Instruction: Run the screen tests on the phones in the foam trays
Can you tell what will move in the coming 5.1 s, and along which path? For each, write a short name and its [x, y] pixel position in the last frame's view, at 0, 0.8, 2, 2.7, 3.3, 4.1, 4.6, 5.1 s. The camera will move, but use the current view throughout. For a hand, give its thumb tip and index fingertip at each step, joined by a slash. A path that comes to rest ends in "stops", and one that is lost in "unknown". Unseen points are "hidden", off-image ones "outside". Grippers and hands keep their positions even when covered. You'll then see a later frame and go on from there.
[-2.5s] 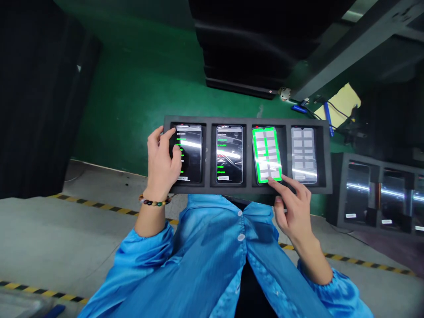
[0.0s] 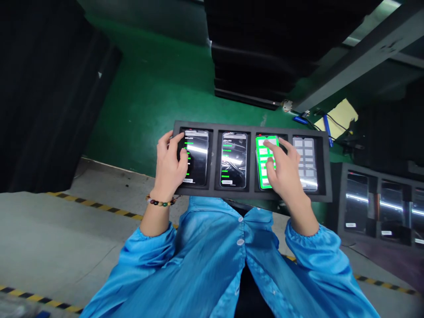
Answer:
left hand: [184, 149]/[185, 135] [184, 150]/[185, 134] [265, 154]/[267, 139] [289, 107]/[267, 131] [292, 107]/[269, 127] [298, 111]/[268, 132] [297, 111]/[267, 132] [295, 111]/[267, 132]
right hand: [273, 160]/[266, 145] [289, 181]/[280, 163] [290, 163]/[282, 148] [278, 215]/[273, 194] [298, 216]/[294, 194] [287, 167]/[284, 149] [294, 183]/[290, 164] [293, 171]/[290, 153]

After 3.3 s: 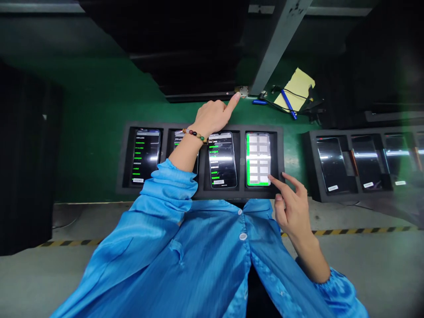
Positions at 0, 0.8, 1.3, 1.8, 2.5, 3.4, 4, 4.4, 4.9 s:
right hand: [278, 196]/[269, 177] [255, 153]/[247, 136] [265, 166]/[257, 149] [261, 155]/[255, 138] [259, 200]/[251, 180] [269, 184]/[262, 165] [256, 174]/[248, 157] [261, 168]/[254, 151] [284, 163]/[281, 147]

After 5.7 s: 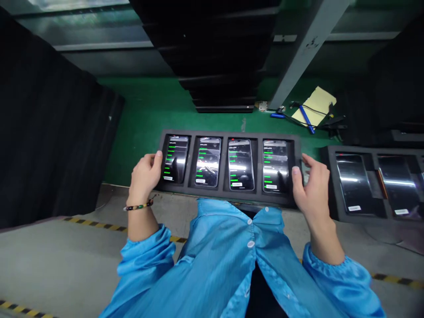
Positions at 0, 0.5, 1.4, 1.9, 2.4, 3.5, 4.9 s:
left hand: [161, 154]/[160, 158] [216, 162]/[214, 146] [204, 166]/[204, 150] [195, 177]/[200, 162] [205, 164]/[208, 151] [166, 160]/[168, 151] [165, 166]/[164, 156]
right hand: [294, 171]/[297, 159] [253, 164]/[250, 150] [255, 169]/[250, 155] [274, 188]/[265, 170] [271, 166]/[260, 152] [274, 170]/[265, 159] [289, 169]/[281, 159]

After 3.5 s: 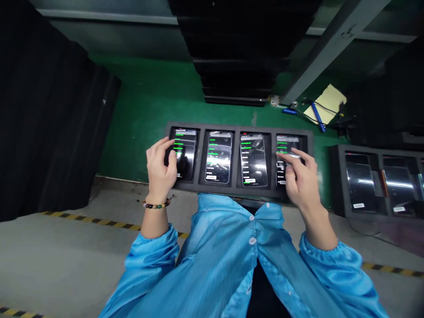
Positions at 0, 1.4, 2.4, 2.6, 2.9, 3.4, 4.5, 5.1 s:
left hand: [173, 152]/[175, 142] [170, 159]/[169, 148] [176, 160]/[177, 149] [176, 161]/[177, 149] [181, 164]/[183, 152] [178, 163]/[177, 153] [192, 163]/[176, 147] [234, 173]/[218, 152]
right hand: [287, 167]/[277, 155] [303, 166]/[294, 156] [283, 167]/[273, 155] [271, 167]/[259, 155] [239, 165]/[228, 156] [305, 171]/[305, 157] [296, 174]/[305, 159] [257, 174]/[265, 158]

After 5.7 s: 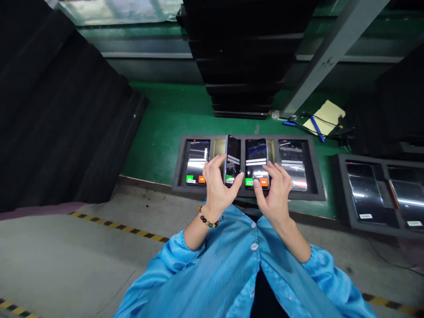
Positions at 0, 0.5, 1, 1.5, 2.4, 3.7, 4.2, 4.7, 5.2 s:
left hand: [240, 174]/[227, 157] [234, 174]/[224, 157] [190, 172]/[179, 161] [188, 174]/[179, 162] [189, 160]/[183, 152] [194, 154]/[192, 144] [192, 156]/[200, 148] [193, 156]/[191, 144] [206, 153]/[196, 137]
right hand: [255, 182]/[263, 166] [295, 199]/[290, 184] [258, 198]/[247, 182] [246, 193]/[233, 180] [311, 179]/[303, 166] [267, 169]/[259, 157] [245, 164]/[237, 155] [248, 168]/[238, 159] [310, 162]/[310, 150]

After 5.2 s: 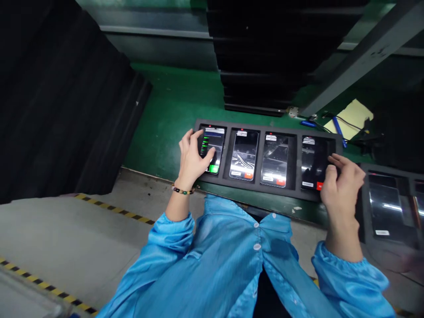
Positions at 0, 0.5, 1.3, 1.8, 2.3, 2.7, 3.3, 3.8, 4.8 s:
left hand: [214, 150]/[204, 132] [221, 143]/[213, 120] [218, 140]/[216, 122] [254, 146]/[257, 120] [248, 144]/[257, 123] [248, 145]/[258, 126] [213, 165]/[220, 154] [196, 154]/[200, 147] [201, 157]/[208, 146]
right hand: [328, 170]/[330, 157] [329, 161]/[326, 154] [332, 159]/[332, 159] [281, 159]/[287, 146] [282, 157]/[284, 151] [281, 158]/[285, 154] [329, 187]/[322, 172] [328, 188]/[320, 174] [326, 190]/[316, 178]

